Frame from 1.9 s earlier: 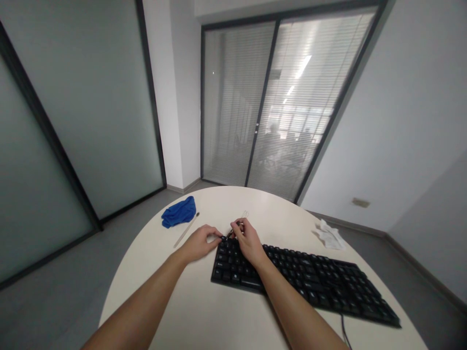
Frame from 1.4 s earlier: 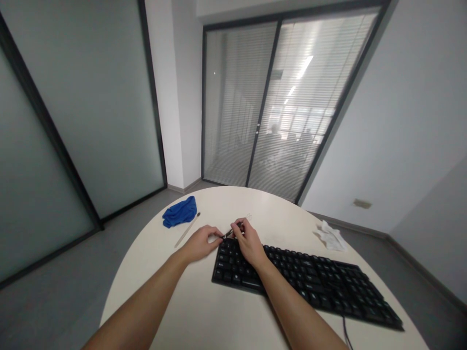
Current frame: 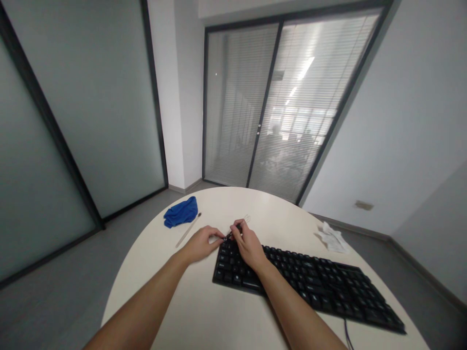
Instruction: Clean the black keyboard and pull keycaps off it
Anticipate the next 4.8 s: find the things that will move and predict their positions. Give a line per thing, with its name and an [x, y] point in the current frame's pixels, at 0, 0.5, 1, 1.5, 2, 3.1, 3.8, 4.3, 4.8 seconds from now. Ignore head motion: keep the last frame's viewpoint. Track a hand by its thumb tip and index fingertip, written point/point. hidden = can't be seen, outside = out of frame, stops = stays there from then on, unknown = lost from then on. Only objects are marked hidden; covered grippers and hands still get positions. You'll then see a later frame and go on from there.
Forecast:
keycap puller with black handle: [237, 228] [235, 229] [231, 232] [231, 234] [238, 228] [239, 229] [243, 226] [242, 227] [249, 228]
black keycap: [225, 239] [225, 239] [225, 239] [225, 239] [225, 239] [224, 239] [223, 233] [222, 233] [231, 226]
left hand: [222, 241]/[225, 239] [222, 240]/[224, 239] [222, 240]/[224, 239] [222, 239]/[223, 240] [222, 240]/[225, 239] [223, 240]/[226, 239] [222, 235]/[225, 232] [222, 234]/[223, 233] [231, 225]/[232, 225]
right hand: [232, 227]/[232, 228] [229, 230]/[229, 230] [224, 233]/[225, 235] [224, 234]/[224, 236] [233, 225]/[233, 229] [237, 222]/[235, 231] [243, 219]/[239, 228] [242, 220]/[239, 230] [249, 218]/[245, 230]

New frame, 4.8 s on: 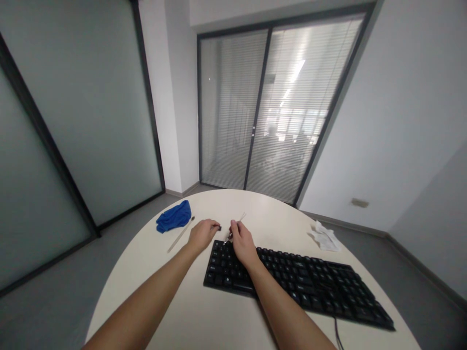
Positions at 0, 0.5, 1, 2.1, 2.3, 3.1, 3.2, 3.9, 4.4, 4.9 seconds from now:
black keycap: [219, 228] [226, 214] [226, 214] [223, 216] stops
left hand: [219, 228]/[221, 227] [226, 212]/[227, 212] [224, 215]/[226, 210] [224, 215]/[225, 213] [224, 216]/[225, 214] [219, 220]/[220, 217] [218, 219]/[220, 217] [216, 225]/[220, 214] [220, 223]/[221, 210] [223, 220]/[225, 217]

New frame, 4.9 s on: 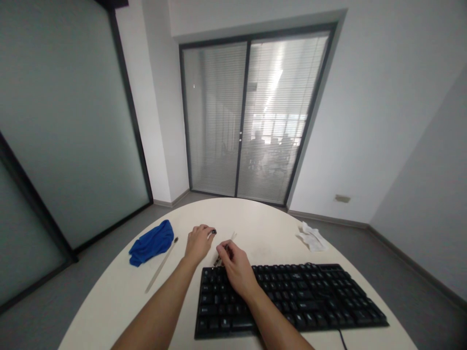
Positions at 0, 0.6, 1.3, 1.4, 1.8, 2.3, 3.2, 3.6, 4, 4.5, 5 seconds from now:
keycap puller with black handle: [225, 250] [225, 251] [244, 266] [244, 266] [243, 267] [236, 259] [233, 263] [233, 259] [231, 256] [234, 256] [237, 253]
left hand: [213, 234]/[214, 230] [211, 238]/[211, 226] [211, 236]/[210, 224] [210, 233]/[211, 223] [218, 243]/[219, 240] [219, 248]/[220, 247] [220, 254]/[222, 251] [212, 259]/[218, 266] [212, 260]/[213, 272] [216, 261]/[220, 267] [216, 263]/[220, 267]
right hand: [219, 246]/[217, 251] [219, 247]/[217, 251] [236, 269]/[235, 264] [236, 269]/[234, 263] [234, 268]/[233, 263] [229, 261]/[227, 261] [228, 266]/[224, 266] [229, 262]/[225, 265] [228, 258]/[225, 260] [230, 255]/[228, 258] [231, 254]/[229, 257]

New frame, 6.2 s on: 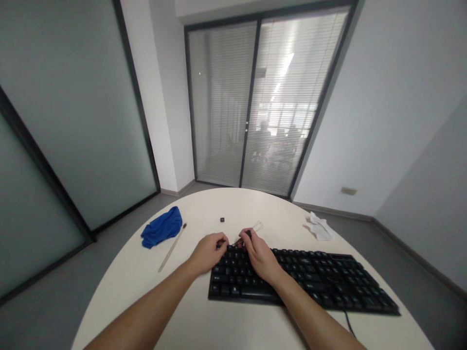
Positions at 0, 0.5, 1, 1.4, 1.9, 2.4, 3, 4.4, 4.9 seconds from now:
keycap puller with black handle: [247, 235] [247, 235] [246, 251] [241, 241] [242, 232] [240, 233] [239, 234] [242, 232] [254, 242]
black keyboard: [297, 278] [297, 278] [297, 278] [297, 278] [297, 278] [297, 278] [297, 278] [297, 278] [300, 289]
left hand: [227, 244]/[229, 248] [227, 243]/[229, 248] [224, 235]/[226, 220] [228, 240]/[230, 241] stops
right hand: [243, 233]/[240, 239] [244, 232]/[241, 236] [237, 240]/[234, 229] [242, 240]/[234, 240] [242, 233]/[242, 242] [240, 235]/[239, 242] [240, 238]/[239, 243] [242, 234]/[241, 241] [255, 245]/[251, 251]

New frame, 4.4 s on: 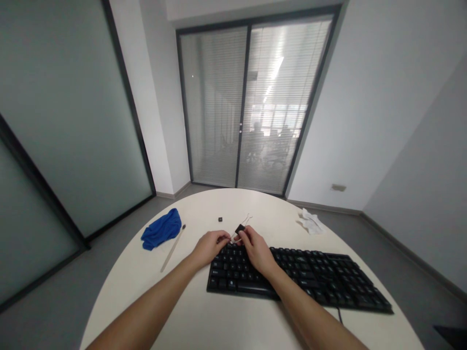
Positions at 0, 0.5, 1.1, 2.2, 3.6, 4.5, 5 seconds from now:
keycap puller with black handle: [239, 229] [251, 238] [242, 231] [236, 237] stops
black keycap: [229, 244] [229, 244] [229, 244] [228, 244] [220, 235] [221, 220] [219, 220]
left hand: [229, 240]/[232, 242] [227, 240]/[229, 242] [225, 239]/[229, 244] [228, 245]/[232, 245] [222, 237]/[225, 234] [228, 219]/[229, 220] [223, 219]/[224, 215]
right hand: [240, 231]/[239, 238] [253, 241]/[248, 247] [242, 232]/[240, 238] [237, 239]/[235, 243] stops

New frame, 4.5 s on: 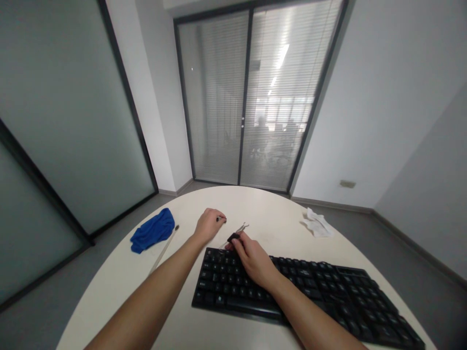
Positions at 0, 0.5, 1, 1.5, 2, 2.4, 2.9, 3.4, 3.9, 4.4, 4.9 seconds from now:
keycap puller with black handle: [233, 237] [233, 238] [233, 237] [233, 237] [233, 237] [232, 237] [219, 228] [224, 230] [220, 236] stops
black keycap: [224, 220] [224, 220] [224, 220] [219, 219] [212, 218] stops
black keycap: [217, 220] [216, 220] [215, 218] [215, 218] [209, 219] stops
left hand: [225, 219]/[227, 220] [220, 219]/[222, 214] [215, 221]/[218, 214] [218, 220]/[222, 217] [211, 219]/[215, 216] [210, 220]/[214, 212] [204, 221]/[207, 218] [211, 234]/[216, 233] [213, 238]/[219, 238] [215, 253]/[219, 248] [215, 252]/[219, 248]
right hand: [234, 240]/[231, 245] [234, 240]/[231, 245] [233, 240]/[231, 245] [234, 240]/[231, 245] [234, 239]/[231, 245] [233, 240]/[230, 245] [220, 231]/[218, 236] [224, 233]/[224, 239] [220, 241]/[220, 244] [223, 238]/[222, 243] [223, 237]/[223, 243]

